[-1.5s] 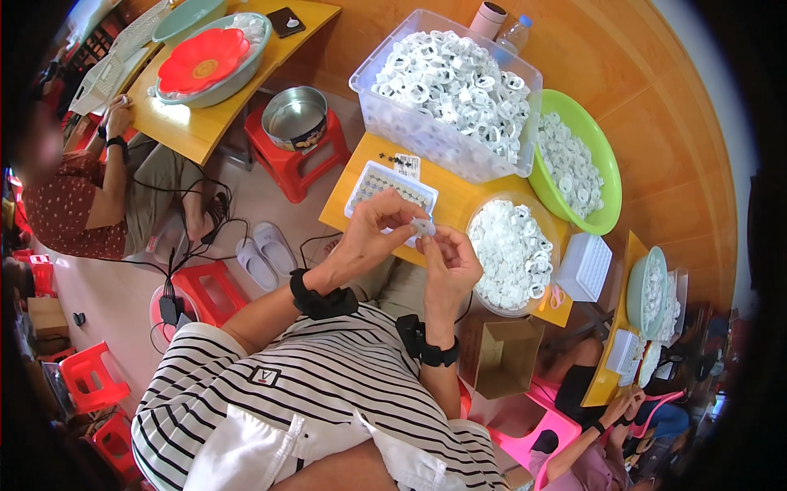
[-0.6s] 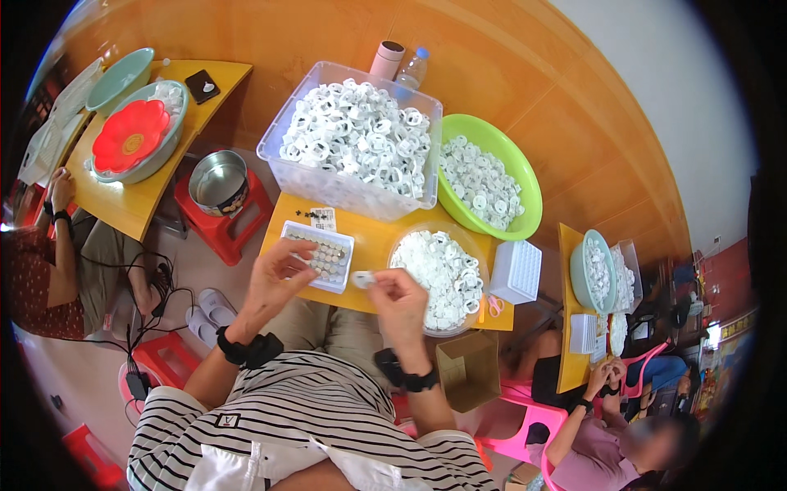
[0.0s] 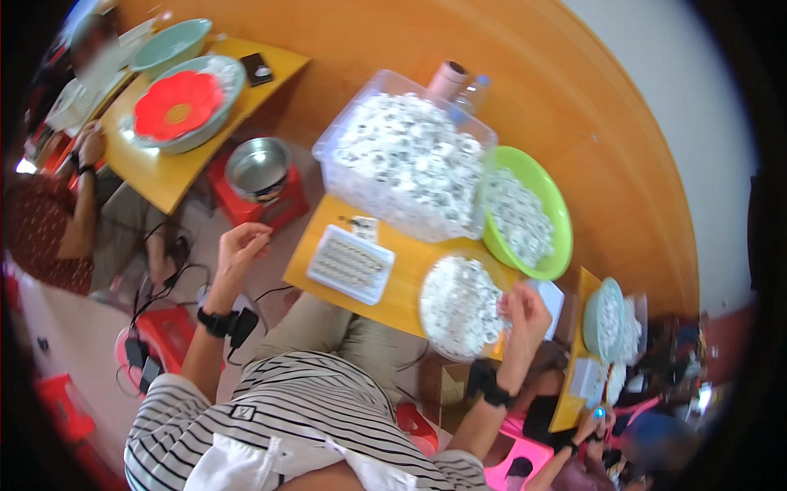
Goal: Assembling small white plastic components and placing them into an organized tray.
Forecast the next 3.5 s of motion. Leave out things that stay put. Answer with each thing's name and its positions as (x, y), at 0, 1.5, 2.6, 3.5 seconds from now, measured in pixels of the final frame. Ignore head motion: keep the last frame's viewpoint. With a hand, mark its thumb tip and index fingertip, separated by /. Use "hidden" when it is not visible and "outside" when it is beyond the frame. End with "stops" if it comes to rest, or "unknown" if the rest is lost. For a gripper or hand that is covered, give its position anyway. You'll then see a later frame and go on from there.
white round plastic disc piece: hidden hidden (264, 206) (218, 94)
left hand: (267, 235)/(272, 231) (258, 166)/(256, 166) (251, 191)/(271, 189) (221, 91)/(223, 91)
right hand: (513, 296)/(513, 289) (381, 382)/(377, 383) (379, 360)/(374, 364) (382, 358)/(375, 361)

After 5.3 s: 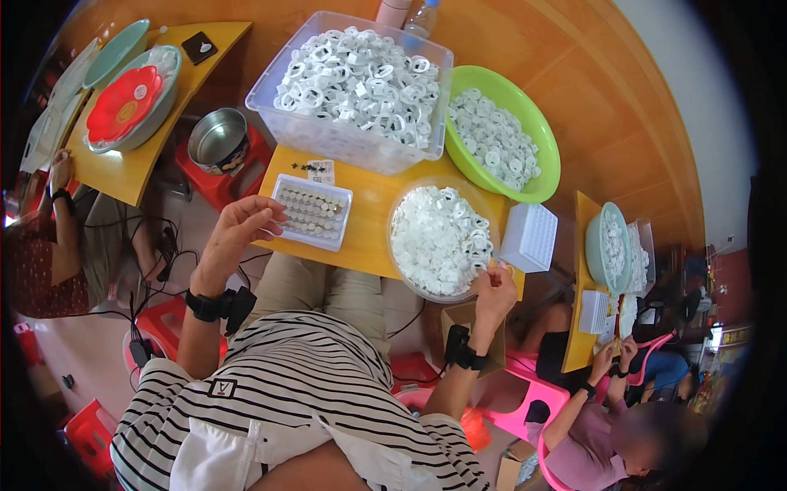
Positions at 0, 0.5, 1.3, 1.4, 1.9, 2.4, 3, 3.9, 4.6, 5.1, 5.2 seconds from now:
white round plastic housing: hidden (340, 264) (291, 230) (296, 228) (312, 232) (318, 243) (322, 252) (299, 237) (308, 240) (317, 246) (317, 248)
small silver button battery: hidden hidden (333, 210) (335, 210) (329, 226) (316, 243) hidden hidden hidden hidden hidden
small silver button battery: hidden hidden hidden hidden hidden hidden hidden (345, 224) (331, 229) (316, 245) hidden
left hand: (269, 210)/(280, 208) (328, 254)/(344, 247) (278, 224)/(299, 220) (281, 218)/(303, 215) (298, 223)/(318, 221) (312, 232)/(329, 229) (318, 240)/(335, 239) (289, 229)/(307, 229) (296, 229)/(313, 230) (310, 235)/(328, 233) (312, 235)/(328, 235)
right hand: (482, 275)/(488, 273) (352, 262)/(352, 254) (347, 215)/(345, 208) (348, 216)/(347, 210) (340, 229)/(339, 221) (330, 242)/(324, 238) (332, 251)/(331, 246) (347, 230)/(351, 226) (339, 233)/(339, 227) (330, 248)/(324, 241) (329, 249)/(323, 244)

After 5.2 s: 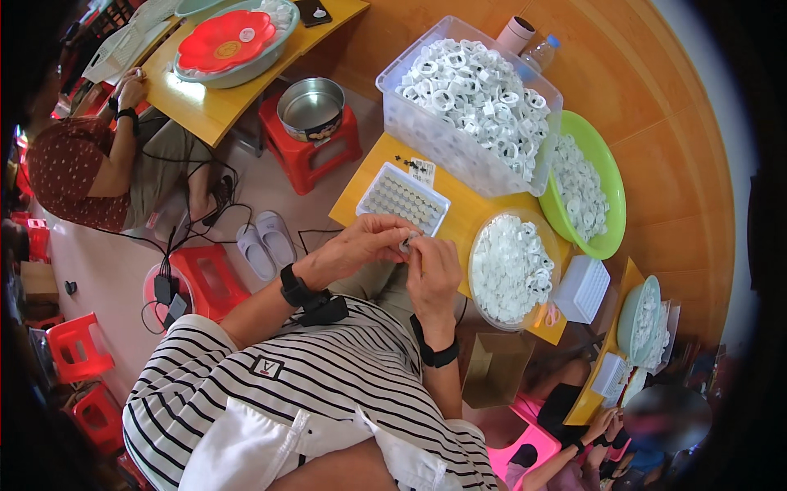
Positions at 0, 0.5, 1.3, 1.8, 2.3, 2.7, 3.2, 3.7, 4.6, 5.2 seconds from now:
white round plastic housing: (406, 243) (418, 243) (423, 247) (416, 243) (359, 199) (358, 200) (365, 204) (416, 246) (415, 252) (414, 256)
small white plastic cover: hidden hidden hidden hidden hidden hidden (517, 298) (438, 258) (419, 252) hidden
left hand: (405, 229)/(419, 234) (417, 232)/(431, 235) (422, 240)/(434, 241) (412, 232)/(425, 234) (348, 186)/(365, 189) (346, 186)/(363, 187) (352, 188)/(370, 190) (408, 232)/(422, 233) (415, 240)/(428, 238) (418, 244)/(429, 246)
right hand: (417, 247)/(416, 241) (426, 248)/(430, 242) (426, 246)/(434, 245) (423, 241)/(433, 238) (510, 291)/(516, 286) (511, 307)/(517, 299) (518, 301)/(522, 295) (445, 264)/(450, 257) (425, 255)/(427, 249) (422, 257)/(426, 250)

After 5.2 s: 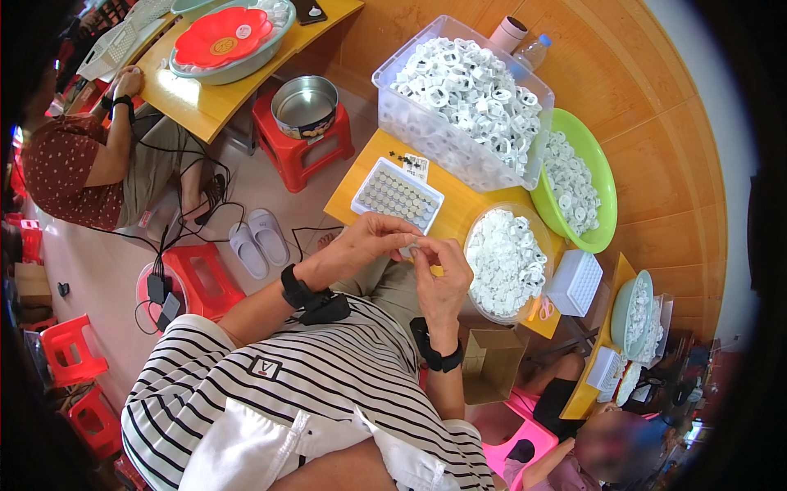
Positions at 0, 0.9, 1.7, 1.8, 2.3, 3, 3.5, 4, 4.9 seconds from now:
white round plastic housing: (409, 249) (419, 244) (422, 239) (422, 238) (423, 241) (422, 241) (416, 237) (410, 241) hidden
left hand: (413, 237)/(424, 240) (418, 245)/(426, 241) (415, 246)/(428, 228) (413, 245)/(428, 227) (409, 247)/(431, 230) (410, 245)/(431, 230) (410, 238)/(421, 231) (400, 239)/(417, 235) (377, 208)/(386, 202)
right hand: (417, 251)/(422, 243) (426, 247)/(430, 245) (428, 243)/(435, 237) (425, 243)/(435, 233) (424, 248)/(437, 234) (426, 247)/(437, 234) (420, 247)/(428, 240) (414, 246)/(423, 242) (567, 258)/(568, 252)

